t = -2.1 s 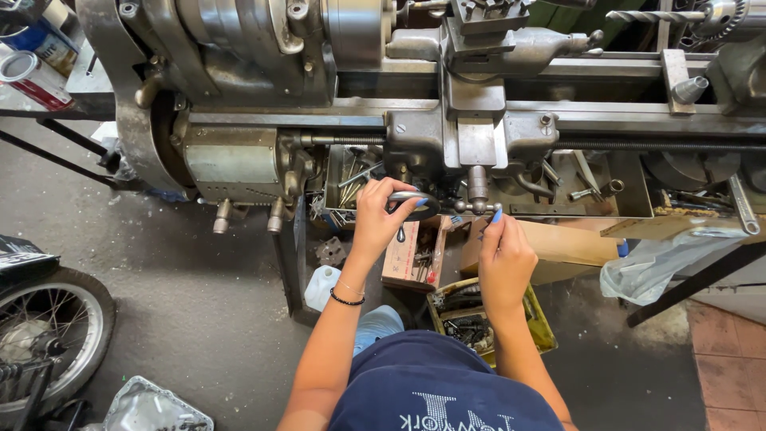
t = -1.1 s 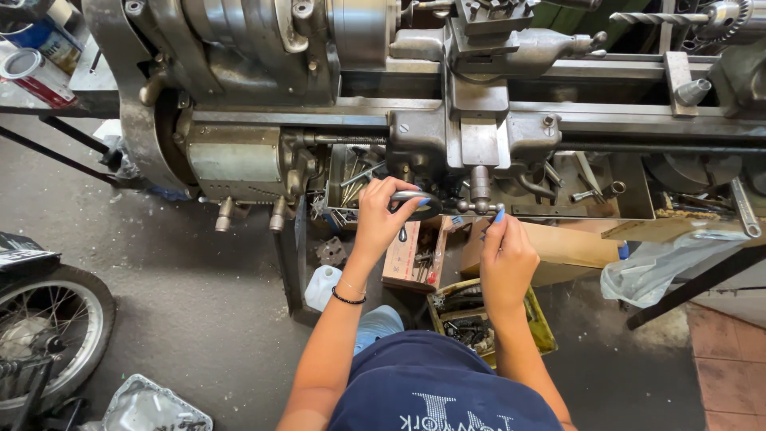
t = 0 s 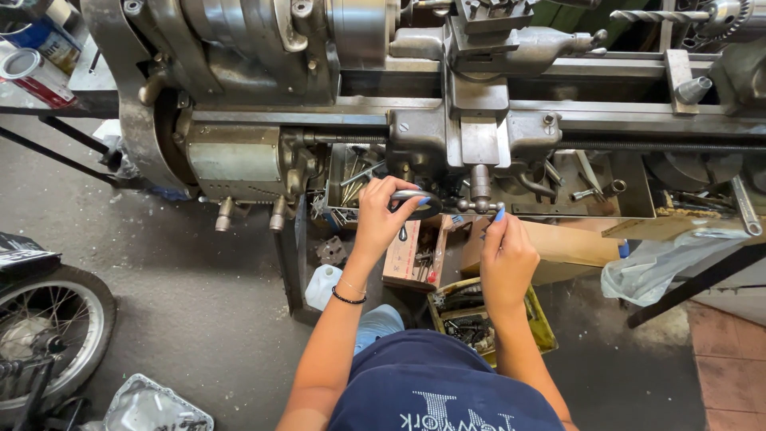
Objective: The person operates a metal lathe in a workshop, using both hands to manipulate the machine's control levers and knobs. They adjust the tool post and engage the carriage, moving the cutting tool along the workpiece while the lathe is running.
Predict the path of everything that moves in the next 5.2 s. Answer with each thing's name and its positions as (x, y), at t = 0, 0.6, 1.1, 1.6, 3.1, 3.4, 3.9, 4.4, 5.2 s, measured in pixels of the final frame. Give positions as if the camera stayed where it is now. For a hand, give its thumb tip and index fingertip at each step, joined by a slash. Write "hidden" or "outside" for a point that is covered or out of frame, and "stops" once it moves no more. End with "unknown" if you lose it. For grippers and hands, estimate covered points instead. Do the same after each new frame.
right hand: (502, 220)/(496, 222) (501, 220)/(495, 222) (500, 220)/(494, 222) (501, 220)/(495, 222) (460, 211)/(499, 200) (454, 212)/(497, 199) (468, 211)/(489, 212) (475, 208)/(482, 221) (479, 208)/(476, 223)

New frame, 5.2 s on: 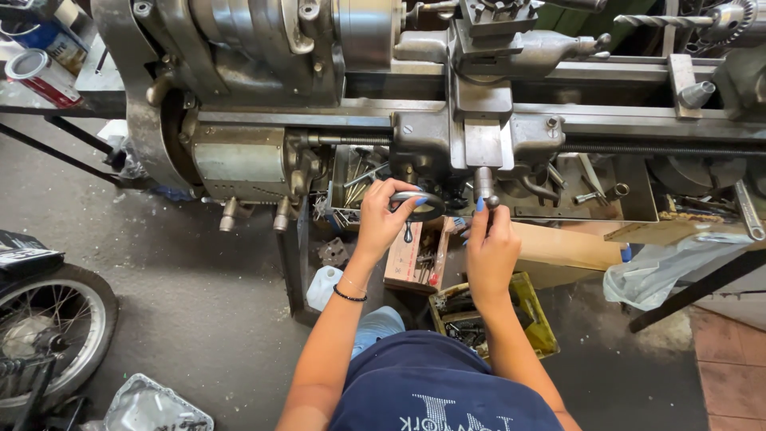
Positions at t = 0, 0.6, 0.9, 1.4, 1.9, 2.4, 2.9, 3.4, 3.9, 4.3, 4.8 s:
right hand: (484, 208)/(481, 223) (472, 202)/(469, 221) (470, 202)/(466, 220) (483, 203)/(461, 203) (472, 206)/(457, 204) (465, 208)/(471, 211) (484, 217)/(498, 191) (489, 216)/(488, 191) (489, 215)/(478, 189) (482, 214)/(474, 190) (489, 221)/(475, 191)

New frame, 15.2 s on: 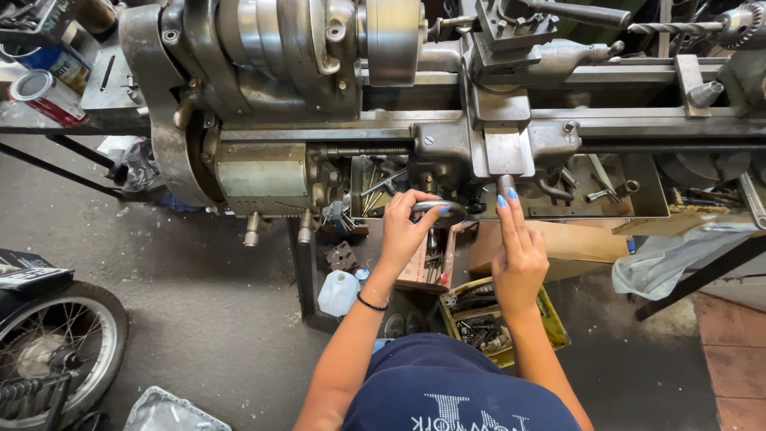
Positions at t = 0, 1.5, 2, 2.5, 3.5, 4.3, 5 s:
right hand: (518, 235)/(500, 204) (518, 233)/(500, 203) (518, 234)/(501, 205) (519, 233)/(500, 203) (517, 232)/(500, 204) (518, 234)/(501, 205) (496, 216)/(500, 202)

